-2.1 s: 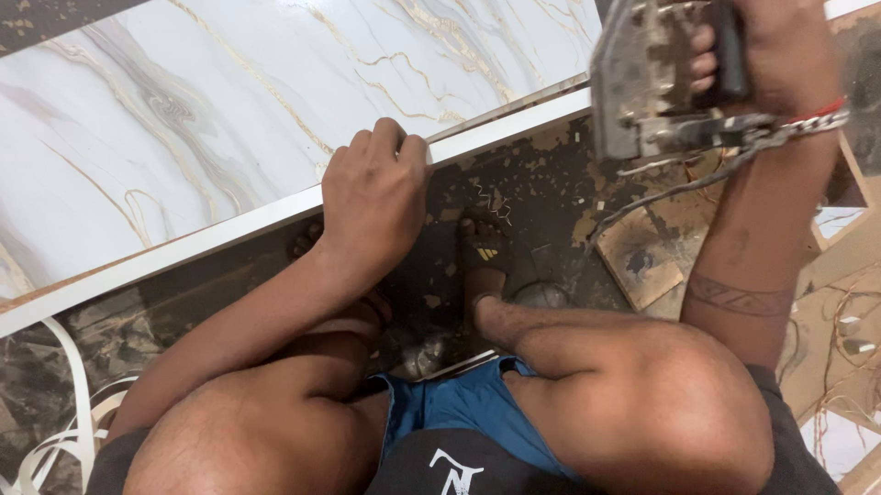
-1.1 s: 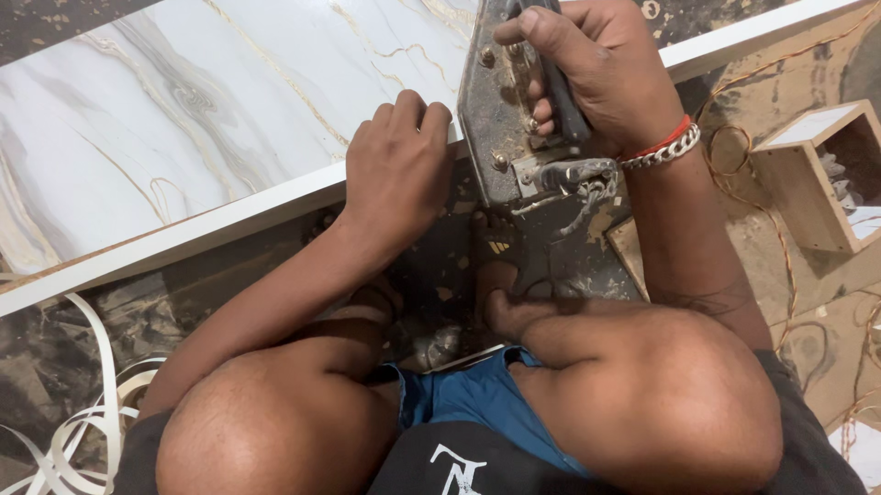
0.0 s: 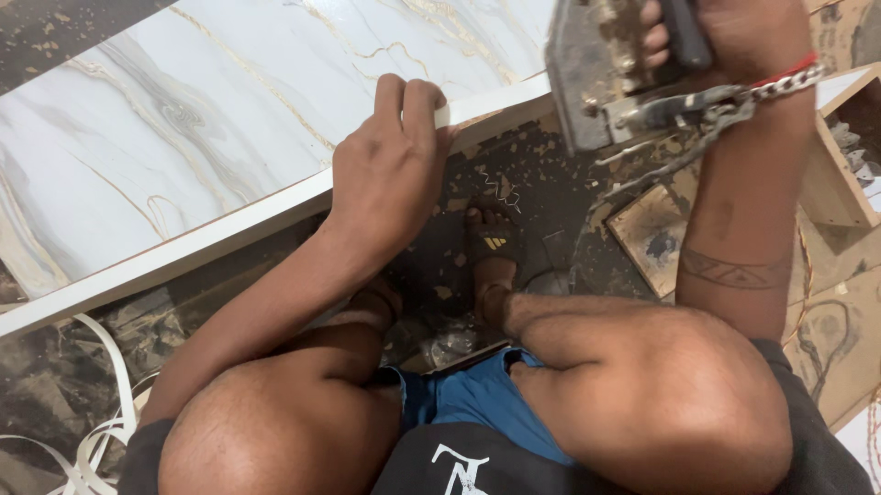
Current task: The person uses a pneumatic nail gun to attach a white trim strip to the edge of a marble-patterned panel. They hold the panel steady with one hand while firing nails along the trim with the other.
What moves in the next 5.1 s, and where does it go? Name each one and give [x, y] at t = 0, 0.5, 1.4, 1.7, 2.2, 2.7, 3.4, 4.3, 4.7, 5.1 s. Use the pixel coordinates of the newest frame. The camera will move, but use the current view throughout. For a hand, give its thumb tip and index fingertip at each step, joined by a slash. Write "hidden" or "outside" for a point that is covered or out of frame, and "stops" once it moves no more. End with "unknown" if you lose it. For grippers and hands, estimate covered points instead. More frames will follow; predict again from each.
old metal clothes iron with black handle: [622, 58] [665, 49] [515, 70] stops
long white edge trim strip: [452, 114] [423, 135] [417, 130] [417, 130] [417, 130] [417, 130] [417, 130] [434, 122] stops
left hand: [446, 129]/[424, 106] [390, 160]/[396, 150] outside outside/[400, 7] [405, 13]/[405, 17] [383, 233]/[388, 248] [391, 300]/[390, 295] [433, 135]/[432, 127] [432, 134]/[425, 130] [435, 133]/[426, 132]
right hand: outside outside/[693, 1] outside/[500, 12] outside/[504, 16] outside/[504, 13] outside/[498, 15] outside/[492, 20] outside/[502, 18] stops

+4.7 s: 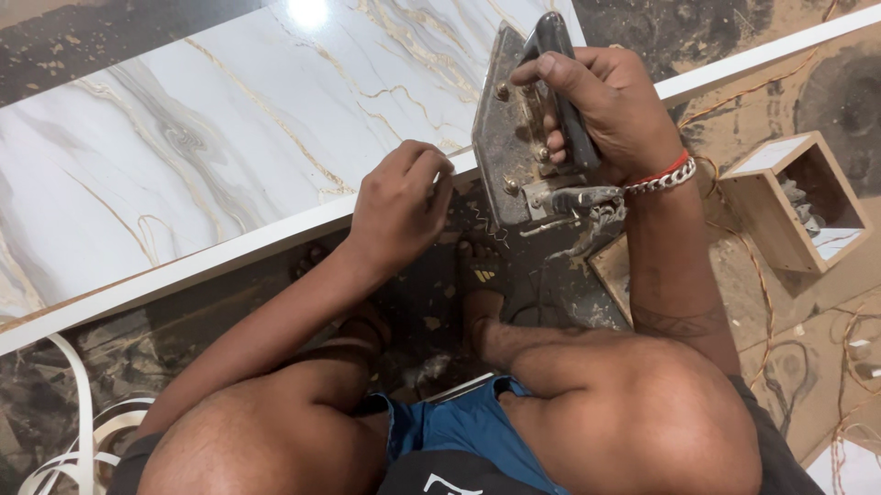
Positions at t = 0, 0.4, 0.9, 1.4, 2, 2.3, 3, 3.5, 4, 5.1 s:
old metal clothes iron with black handle: [531, 129] [531, 127] [533, 128] [534, 125] [562, 120] [605, 119] [625, 112] [621, 113] [596, 109] [490, 145]
long white edge trim strip: [452, 165] [452, 163] [452, 163] [453, 165] [462, 163] [439, 171] [452, 157] [437, 173] [434, 170] [400, 185]
left hand: [448, 176]/[442, 173] [450, 175]/[442, 175] [445, 176]/[440, 174] [447, 179]/[444, 166] [418, 190]/[430, 168] [388, 195]/[401, 180] [456, 167]/[437, 143] [423, 190]/[408, 181] [405, 192]/[405, 187] [107, 324]/[83, 292]
right hand: [550, 59]/[521, 80] [549, 58]/[523, 77] [548, 58]/[521, 81] [550, 57]/[519, 78] [583, 52]/[561, 73] [655, 48]/[639, 83] [678, 42]/[664, 78] [683, 41]/[664, 70] [641, 32]/[617, 64] [494, 78]/[469, 102]

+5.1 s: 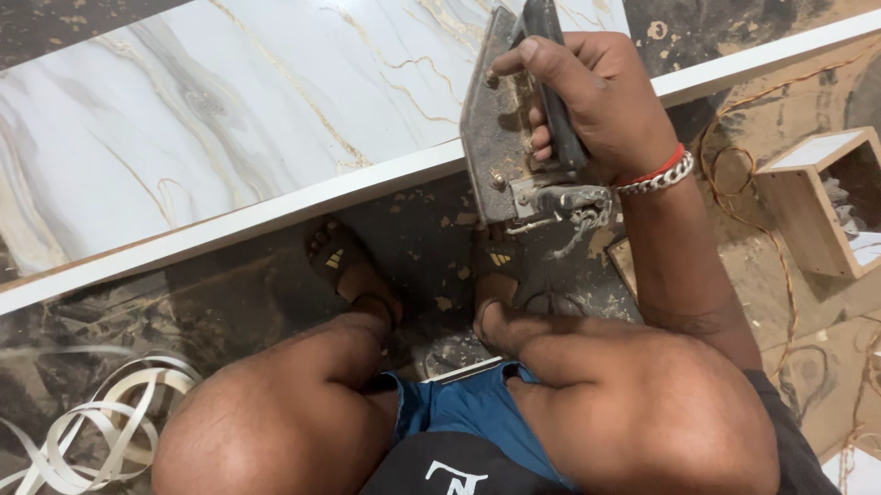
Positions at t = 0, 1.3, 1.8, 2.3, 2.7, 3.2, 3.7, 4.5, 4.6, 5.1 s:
old metal clothes iron with black handle: [520, 121] [520, 119] [522, 113] [524, 114] [527, 113] [526, 110] [527, 111] [757, 44] [748, 49] [508, 123]
long white edge trim strip: [420, 161] [436, 156] [438, 150] [439, 150] [443, 147] [446, 138] [446, 143] [456, 141] [456, 143] [426, 153]
left hand: [121, 284]/[98, 250] [432, 162]/[427, 160] [434, 162]/[425, 160] [437, 161]/[426, 159] [442, 157]/[430, 150] [442, 148]/[434, 143] [450, 154]/[441, 141] [449, 150]/[443, 136] [451, 150]/[445, 137] [412, 159]/[412, 149]
right hand: [531, 45]/[500, 72] [533, 41]/[500, 70] [535, 36]/[501, 67] [540, 33]/[506, 66] [546, 31]/[512, 61] [546, 22]/[514, 53] [543, 21]/[512, 52] outside outside [526, 41]/[494, 69]

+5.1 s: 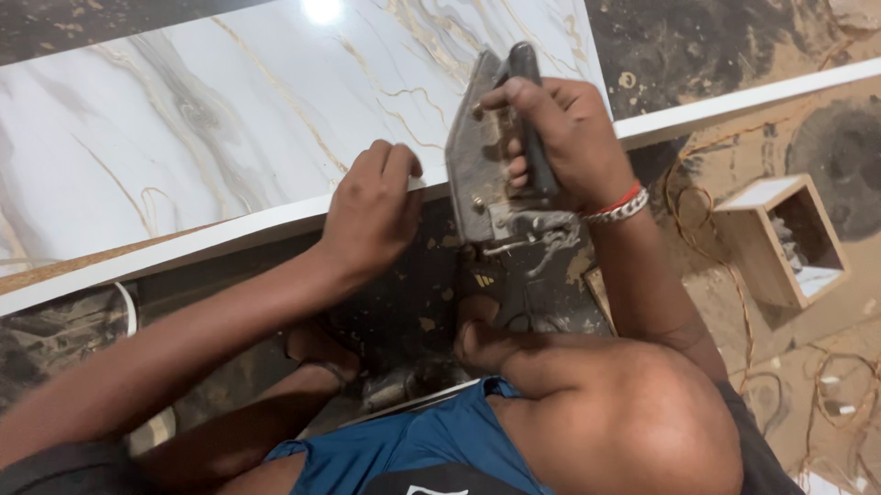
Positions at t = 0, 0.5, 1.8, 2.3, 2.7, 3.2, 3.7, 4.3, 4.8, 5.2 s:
old metal clothes iron with black handle: [501, 154] [552, 139] [477, 154] [583, 128] [650, 107] [491, 157] [464, 158] [467, 157] [552, 138] [625, 126]
long white edge trim strip: [424, 177] [409, 174] [400, 172] [396, 176] [398, 178] [400, 183] [389, 184] [407, 177] [434, 172] [448, 158]
left hand: [410, 182]/[412, 173] [402, 190]/[403, 180] [400, 184]/[393, 176] [394, 189]/[391, 184] [397, 187]/[388, 180] [393, 193]/[385, 189] [376, 195]/[375, 182] [389, 189]/[389, 183] [412, 180]/[404, 177] [422, 163]/[419, 164]
right hand: [519, 87]/[490, 108] [581, 57]/[550, 75] [492, 82]/[463, 103] [619, 48]/[588, 70] [702, 16]/[655, 43] [502, 83]/[478, 119] [471, 90]/[449, 118] [474, 89]/[451, 119] [585, 67]/[553, 88] [676, 52]/[635, 69]

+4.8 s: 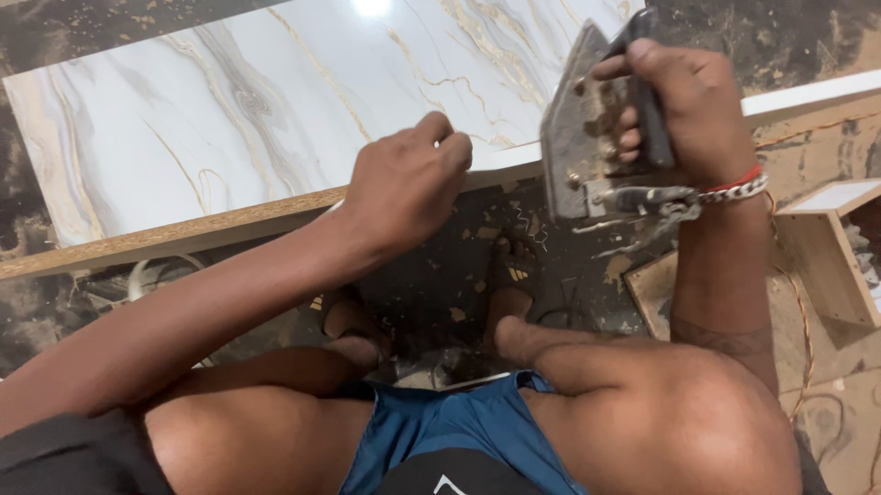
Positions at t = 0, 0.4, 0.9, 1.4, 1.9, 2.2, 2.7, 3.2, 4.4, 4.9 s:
old metal clothes iron with black handle: [603, 127] [686, 115] [739, 110] [626, 122] [510, 145] [570, 134] [770, 96] [580, 136] [492, 151] [498, 149]
long white edge trim strip: [475, 159] [491, 145] [471, 175] [473, 170] [443, 173] [448, 174] [445, 174] [451, 173] [435, 174] [436, 172]
left hand: [452, 167]/[444, 165] [463, 150]/[460, 151] [427, 190]/[434, 187] [439, 182]/[444, 179] [427, 185]/[423, 189] [414, 179]/[415, 187] [415, 181]/[416, 188] [415, 187]/[416, 191] [416, 186]/[413, 181] [423, 184]/[419, 166]
right hand: [644, 49]/[607, 73] [752, 32]/[701, 53] [825, 35]/[760, 66] [679, 41]/[636, 75] [524, 72]/[494, 102] [603, 58]/[563, 84] [843, 15]/[787, 51] [604, 66]/[581, 95] [498, 85]/[475, 115] [506, 81]/[481, 111]

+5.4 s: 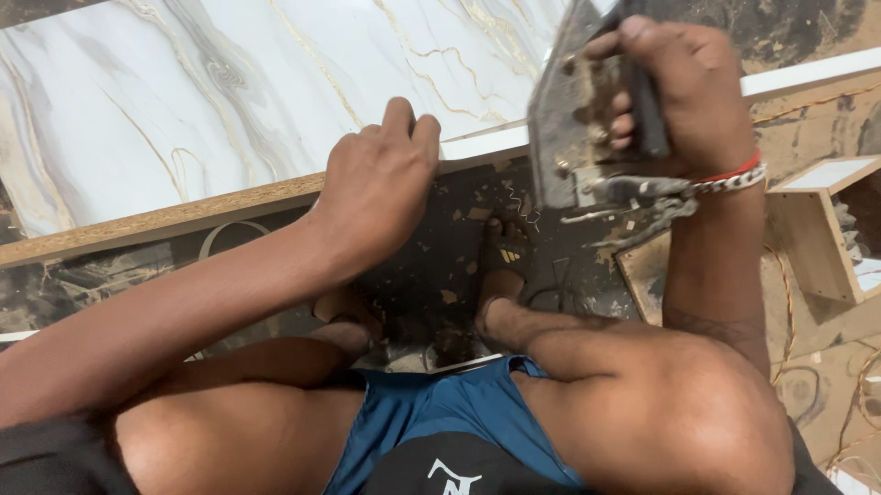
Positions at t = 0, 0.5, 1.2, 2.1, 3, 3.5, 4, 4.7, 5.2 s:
old metal clothes iron with black handle: [595, 107] [720, 90] [729, 91] [509, 121] [511, 118] [505, 117] [523, 115] [638, 101] [722, 90]
long white edge trim strip: [445, 150] [474, 139] [443, 155] [441, 154] [441, 151] [439, 149] [441, 150] [479, 133] [458, 139]
left hand: [402, 165]/[405, 150] [467, 152]/[454, 125] [395, 176]/[402, 168] [421, 166]/[406, 166] [429, 167]/[412, 148] [429, 167]/[415, 142] [427, 163]/[410, 146] [469, 146]/[457, 115] [448, 160]/[439, 123]
right hand: [636, 20]/[596, 50] [802, 3]/[752, 37] outside/[765, 39] [525, 44]/[496, 80] [525, 41]/[495, 75] [516, 38]/[488, 75] [535, 34]/[505, 70] [689, 8]/[654, 41] [819, 5]/[780, 68]

